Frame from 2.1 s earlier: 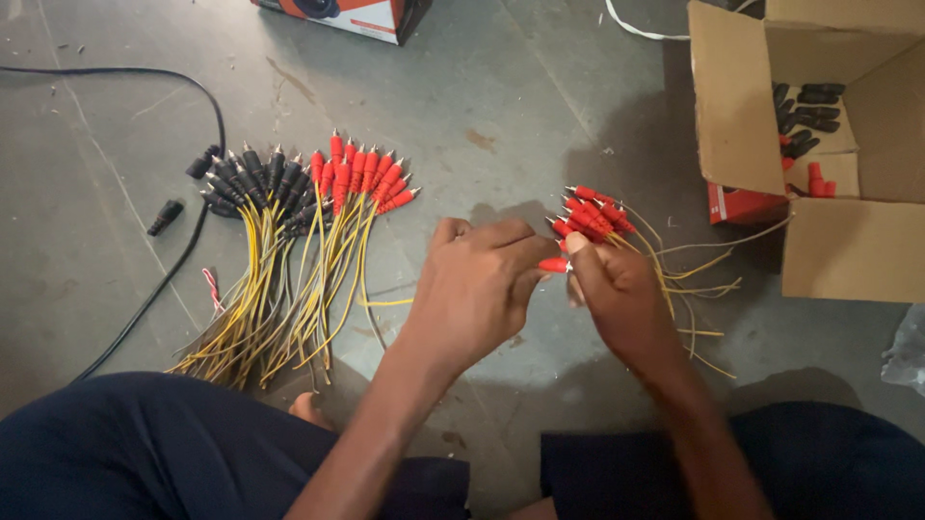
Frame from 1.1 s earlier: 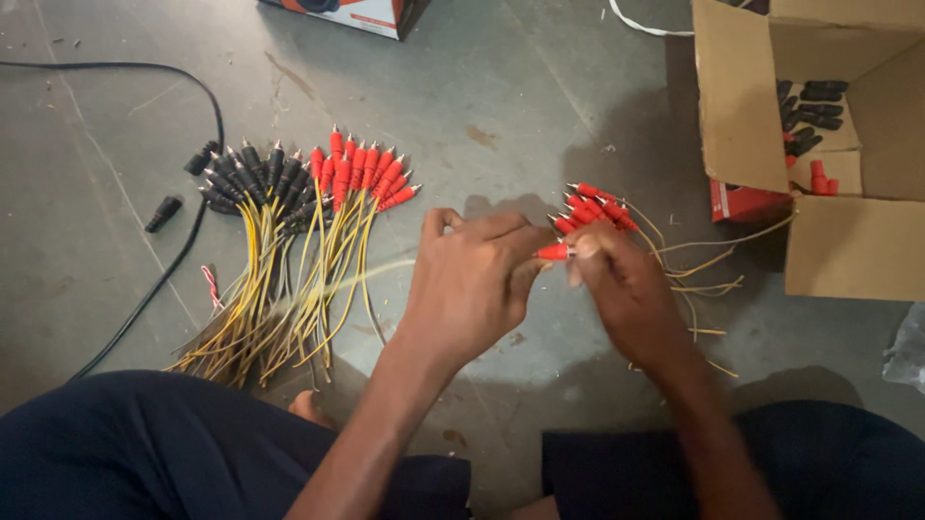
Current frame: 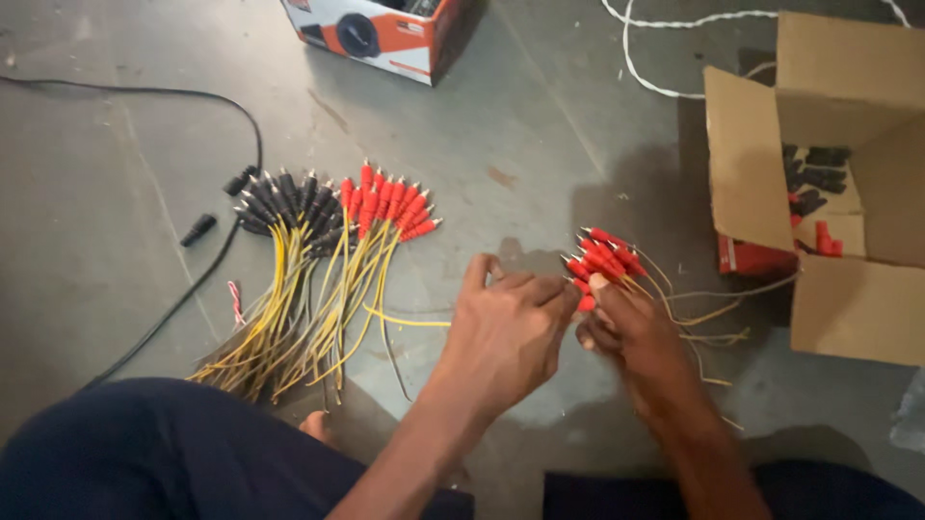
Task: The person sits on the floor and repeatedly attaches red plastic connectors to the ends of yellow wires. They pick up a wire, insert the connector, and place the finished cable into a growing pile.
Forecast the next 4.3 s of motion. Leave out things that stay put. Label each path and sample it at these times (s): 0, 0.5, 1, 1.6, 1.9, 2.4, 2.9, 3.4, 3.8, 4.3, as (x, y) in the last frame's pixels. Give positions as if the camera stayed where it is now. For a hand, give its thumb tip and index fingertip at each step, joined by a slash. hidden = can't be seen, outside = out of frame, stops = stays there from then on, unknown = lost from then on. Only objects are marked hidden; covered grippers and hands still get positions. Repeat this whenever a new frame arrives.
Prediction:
yellow wire with red connector: (584, 303) (690, 291) (564, 251) (568, 242) stops
yellow wire with red connector: hidden hidden hidden (543, 282) (549, 292) (559, 300) (559, 298) (560, 294) (562, 302) (563, 302)
left hand: (564, 317)/(568, 306) (475, 253)/(453, 245) (390, 241)/(385, 241) (502, 303)/(505, 287) (529, 314)/(517, 292) (552, 303)/(538, 315) (565, 304)/(545, 314) (574, 294)/(558, 307) (564, 277)/(559, 333) (566, 281)/(566, 321)
right hand: (604, 278)/(595, 310) (720, 241)/(702, 260) (615, 282)/(628, 245) (577, 272)/(569, 275) (577, 275)/(577, 308) (576, 277)/(575, 309) (578, 278)/(581, 308) (581, 279)/(585, 308) (585, 286)/(584, 306) (584, 288)/(579, 310)

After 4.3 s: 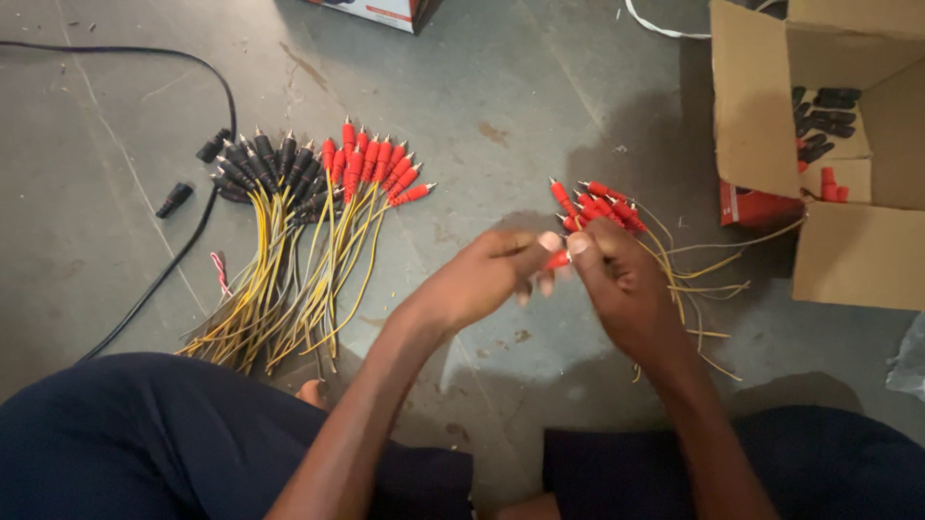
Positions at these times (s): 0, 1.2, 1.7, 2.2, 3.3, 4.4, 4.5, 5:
yellow wire with red connector: (556, 259) (534, 241) (525, 242) (548, 255) (568, 259) stops
left hand: (559, 236)/(560, 279) (545, 243)/(542, 238) (512, 258)/(525, 230) (544, 270)/(553, 249) (540, 265)/(561, 248) (538, 272)/(566, 251) (545, 271)/(563, 252) (548, 269)/(541, 278)
right hand: (578, 244)/(574, 268) (592, 228)/(586, 246) (591, 230)/(598, 250) (577, 245)/(583, 258) (581, 241)/(591, 275) (577, 247)/(595, 288) (579, 240)/(588, 278) (580, 254)/(574, 272)

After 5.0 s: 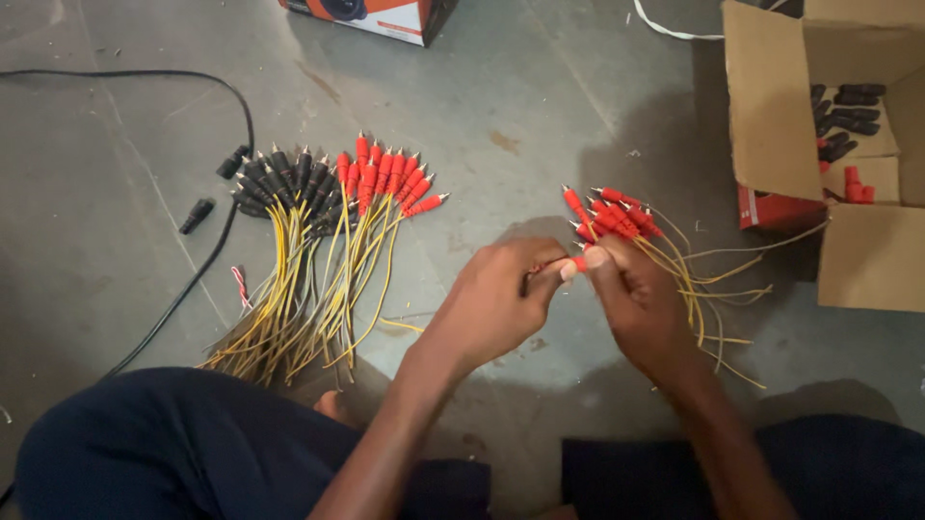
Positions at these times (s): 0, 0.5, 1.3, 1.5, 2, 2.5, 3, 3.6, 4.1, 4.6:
yellow wire with red connector: (577, 264) (579, 249) (576, 271) (573, 271) (602, 274) (581, 265) (589, 250) (718, 186) (636, 211) hidden
yellow wire with red connector: (425, 205) (425, 205) (425, 205) (425, 205) (425, 205) (425, 205) (425, 205) (428, 202) (430, 200) (486, 230)
left hand: (561, 270)/(554, 280) (565, 255)/(562, 257) (577, 266)/(572, 311) (560, 272)/(554, 298) (586, 284)/(577, 280) (574, 256)/(565, 275) (584, 255)/(584, 261) (456, 212)/(442, 181) (411, 211)/(405, 183) (464, 239)/(466, 223)
right hand: (594, 254)/(587, 272) (611, 232)/(597, 276) (593, 270)/(588, 261) (588, 269)/(593, 282) (611, 256)/(621, 286) (599, 251)/(587, 270) (604, 247)/(589, 264) (731, 207)/(727, 183) (645, 233)/(648, 193) (581, 253)/(588, 226)

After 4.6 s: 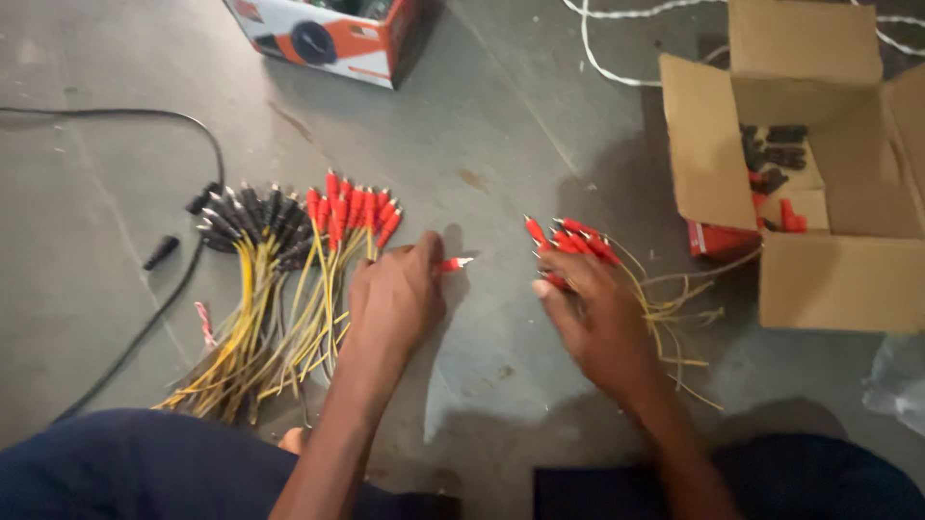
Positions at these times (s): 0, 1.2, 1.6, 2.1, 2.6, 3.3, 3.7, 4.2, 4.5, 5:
yellow wire with red connector: (449, 266) (521, 293) (520, 294) (519, 292) (526, 280) (527, 282) (537, 291) stops
left hand: (430, 274)/(432, 259) (512, 272)/(500, 316) (507, 273)/(491, 316) (513, 266)/(497, 313) (534, 280)/(528, 282) (535, 290)/(536, 274) (535, 302)/(536, 283) (520, 306)/(527, 283) stops
right hand: (540, 286)/(546, 259) (540, 277)/(554, 304) (543, 278)/(553, 299) (551, 280)/(549, 299) (567, 268)/(550, 285) (554, 272)/(546, 278) (561, 263)/(567, 311) (553, 271)/(558, 315) (561, 287)/(560, 312) (551, 264)/(570, 321)

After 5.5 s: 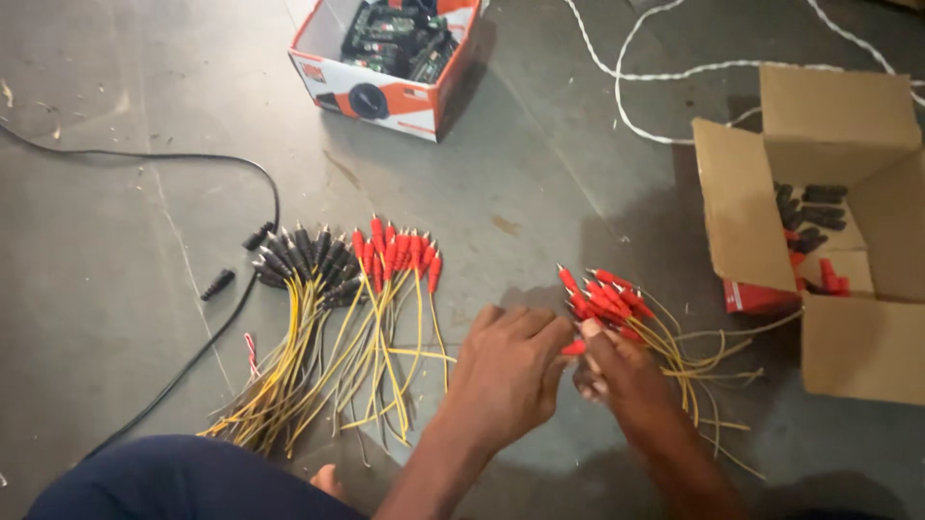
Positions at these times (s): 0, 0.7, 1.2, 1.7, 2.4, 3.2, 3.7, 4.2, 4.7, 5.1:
yellow wire with red connector: (574, 348) (754, 299) (583, 271) (598, 270) stops
yellow wire with red connector: hidden hidden hidden hidden (395, 219) (632, 378) (620, 402) (593, 391) (595, 387) (585, 374)
left hand: (560, 359)/(567, 336) (466, 317)/(441, 312) (420, 302)/(415, 305) (430, 309)/(421, 303) (398, 245)/(396, 243) (583, 431)/(593, 417) (572, 459)/(580, 444) (590, 424)/(588, 400) (588, 410)/(580, 394) (577, 369)/(561, 389)
right hand: (590, 326)/(580, 356) (785, 276)/(751, 276) (604, 326)/(603, 288) (514, 403)/(512, 374) (428, 350)/(420, 290) (655, 356)/(626, 368) (639, 359)/(624, 377) (610, 367)/(595, 388) (610, 358)/(602, 391) (603, 355)/(577, 367)

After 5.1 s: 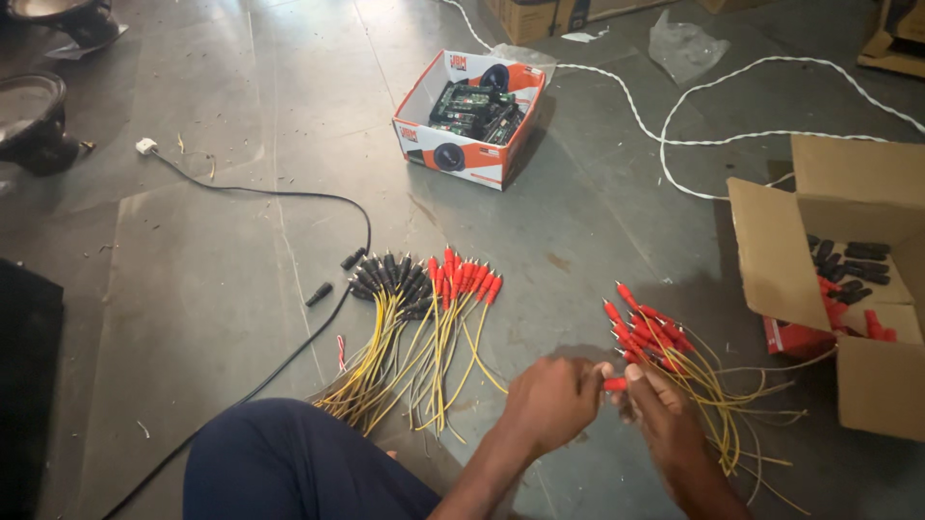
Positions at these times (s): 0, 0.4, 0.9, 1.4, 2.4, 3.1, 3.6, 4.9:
yellow wire with red connector: (614, 384) (611, 380) (603, 381) (609, 375) (584, 375) (606, 386) (609, 382) (625, 390)
left hand: (603, 371)/(591, 392) (609, 380)/(594, 381) (615, 380)/(598, 382) (605, 366)/(591, 377) (598, 379)/(599, 368) (602, 394)/(608, 377) (603, 391)/(613, 374) (613, 397)/(618, 382)
right hand: (633, 372)/(610, 384) (629, 371)/(608, 383) (633, 371)/(618, 388) (637, 376)/(631, 368) (649, 376)/(639, 384) (628, 373)/(630, 413) (631, 366)/(632, 413) (636, 376)/(658, 418)

